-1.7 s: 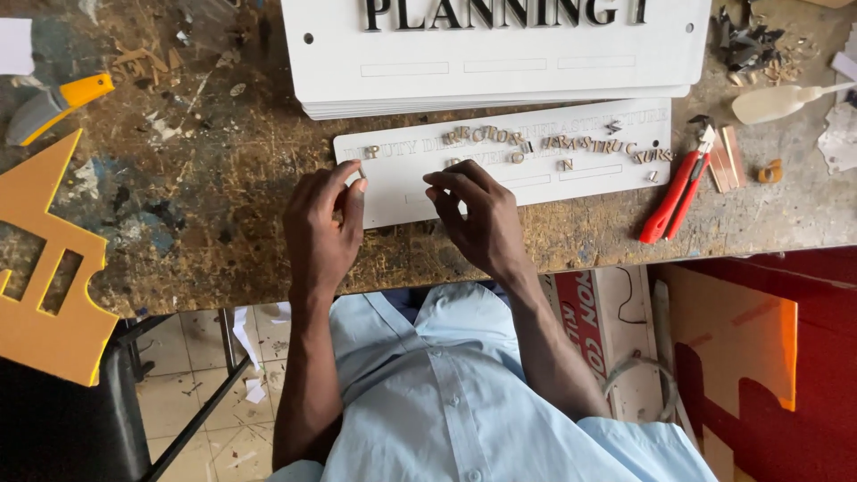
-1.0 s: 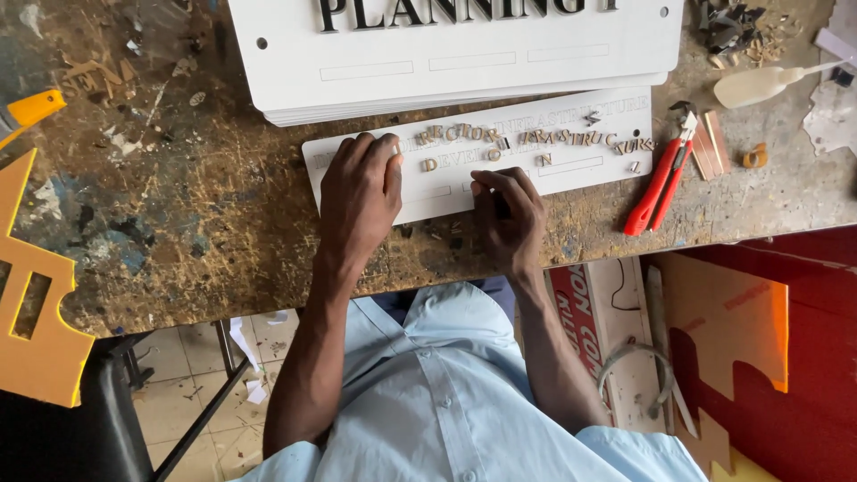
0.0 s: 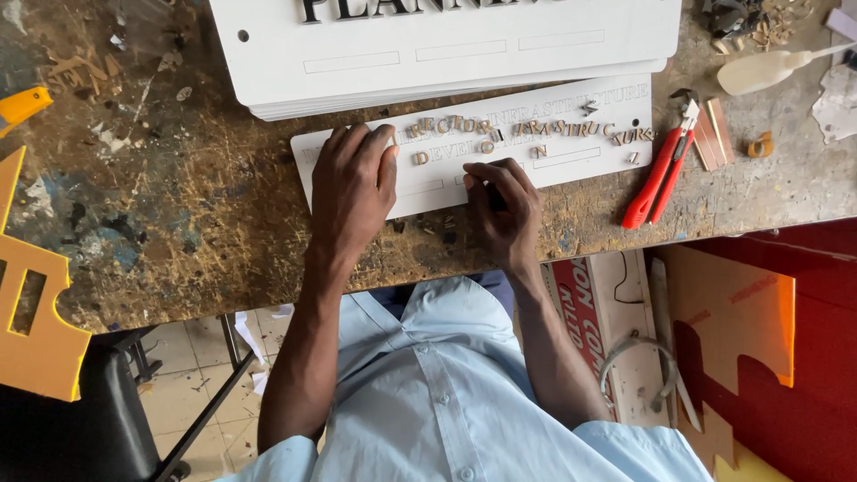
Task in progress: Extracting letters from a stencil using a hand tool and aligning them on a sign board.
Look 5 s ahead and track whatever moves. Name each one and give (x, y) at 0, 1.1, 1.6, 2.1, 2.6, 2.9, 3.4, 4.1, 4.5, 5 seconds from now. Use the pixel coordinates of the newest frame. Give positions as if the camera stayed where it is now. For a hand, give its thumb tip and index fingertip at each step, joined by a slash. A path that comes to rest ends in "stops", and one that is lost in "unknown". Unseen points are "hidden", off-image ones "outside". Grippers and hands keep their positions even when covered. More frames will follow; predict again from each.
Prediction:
left hand: (391, 147)/(392, 130) (399, 146)/(399, 127) (395, 154)/(396, 135) (396, 182)/(399, 169) (315, 179)/(315, 161) (278, 172)/(273, 155) stops
right hand: (470, 178)/(464, 168) (469, 176)/(464, 169) (470, 176)/(464, 170) (441, 133)/(431, 116) (459, 148)/(446, 134) (439, 137)/(421, 119) (432, 137)/(415, 125) (425, 140)/(412, 132) stops

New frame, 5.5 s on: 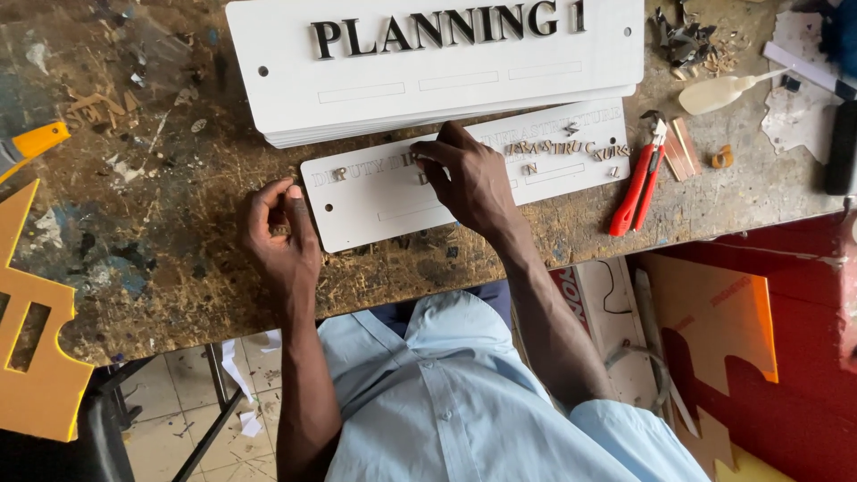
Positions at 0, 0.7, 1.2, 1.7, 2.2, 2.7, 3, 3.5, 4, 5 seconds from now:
small cut-out letter E: (465, 150) (465, 150) (465, 150) (465, 150) (465, 150) (465, 150) (465, 150) (465, 150) (449, 155) (434, 153)
right hand: (420, 162)/(411, 157) (422, 162)/(413, 156) (424, 161)/(416, 152) (425, 158)/(415, 154) (426, 158)/(415, 155) (425, 157)/(415, 153) (436, 154)/(422, 146) (460, 166)/(456, 158) (441, 158)/(434, 153) (442, 159)/(433, 152)

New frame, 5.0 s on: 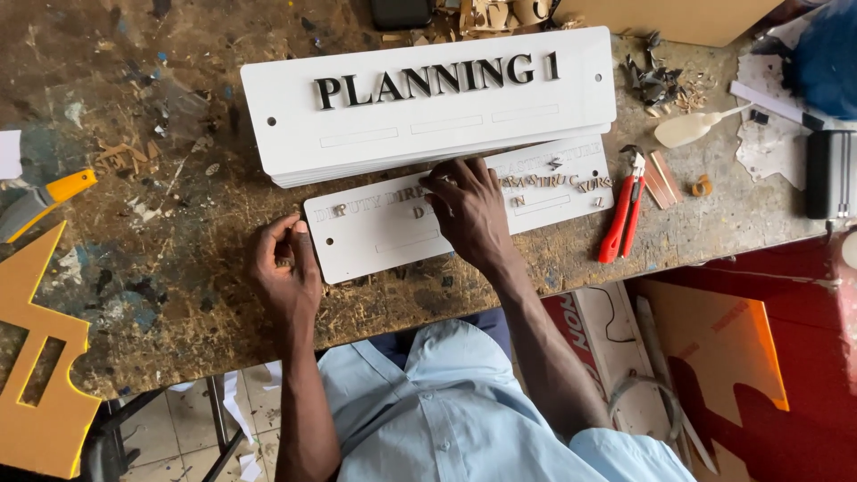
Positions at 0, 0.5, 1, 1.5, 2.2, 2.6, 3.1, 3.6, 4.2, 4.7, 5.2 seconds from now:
small cut-out letter D: (418, 212) (418, 212) (418, 212) (416, 212) (393, 198) stops
right hand: (431, 195)/(423, 188) (432, 194)/(421, 186) (431, 196)/(421, 186) (424, 215)/(419, 206) (395, 200)/(395, 198) (392, 199)/(392, 199) (390, 199)/(390, 195) (389, 200)/(387, 192) (468, 198)/(464, 190) (457, 198)/(450, 194) (452, 203)/(446, 196)

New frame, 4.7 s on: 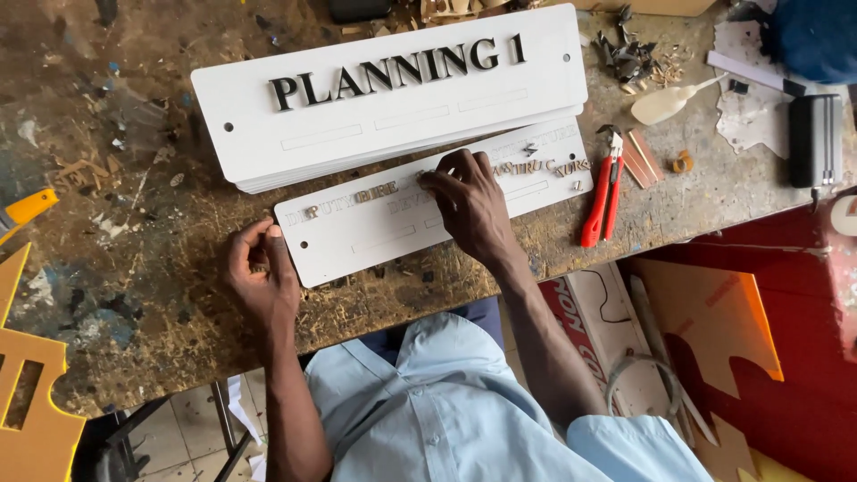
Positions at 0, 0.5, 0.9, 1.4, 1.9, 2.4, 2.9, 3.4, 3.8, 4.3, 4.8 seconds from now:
small cut-out letter C: (423, 182) (420, 189) (406, 182) stops
right hand: (433, 190)/(425, 187) (427, 196)/(421, 189) (411, 184)/(407, 178) (409, 185)/(405, 177) (408, 189)/(405, 176) (405, 188)/(405, 178) (406, 188)/(403, 176) (410, 191)/(407, 174) (440, 183)/(438, 168) (433, 188)/(424, 181) (438, 184)/(424, 182)

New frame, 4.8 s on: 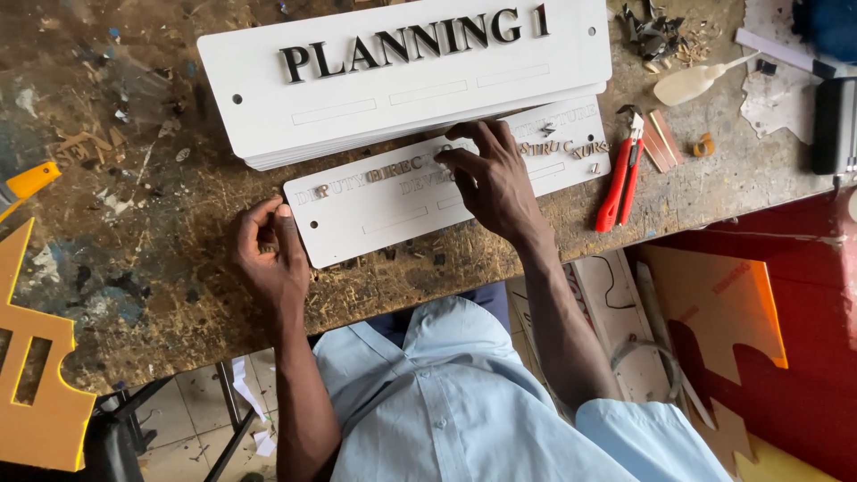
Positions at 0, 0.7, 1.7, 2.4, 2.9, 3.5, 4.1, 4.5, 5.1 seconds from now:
right hand: (454, 165)/(439, 162) (441, 170)/(436, 162) (439, 159)/(437, 155) (435, 163)/(431, 151) (434, 166)/(430, 152) (432, 164)/(429, 150) (481, 160)/(476, 145) (453, 161)/(458, 146) (442, 166)/(441, 155)

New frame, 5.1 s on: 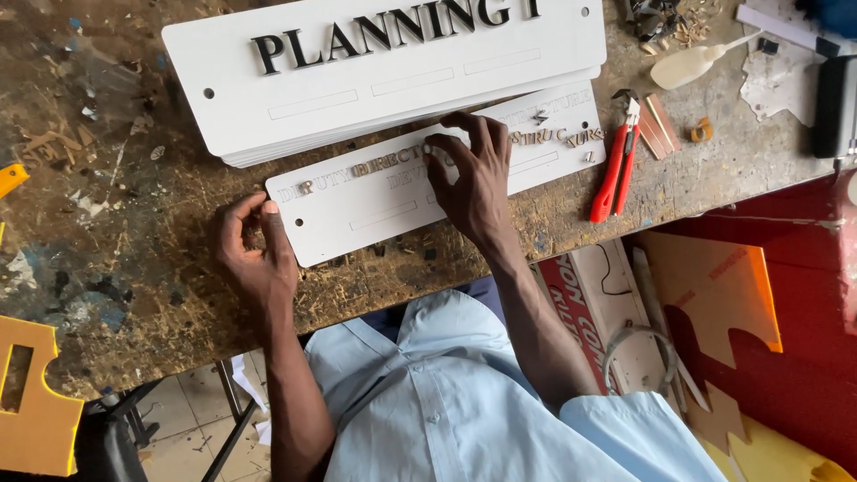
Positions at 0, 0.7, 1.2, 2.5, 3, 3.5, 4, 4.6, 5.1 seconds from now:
right hand: (431, 157)/(429, 146) (427, 154)/(429, 141) (438, 157)/(437, 141) (453, 160)/(458, 136) (444, 171)/(452, 169) (458, 158)/(456, 143) (452, 153)/(446, 140) stops

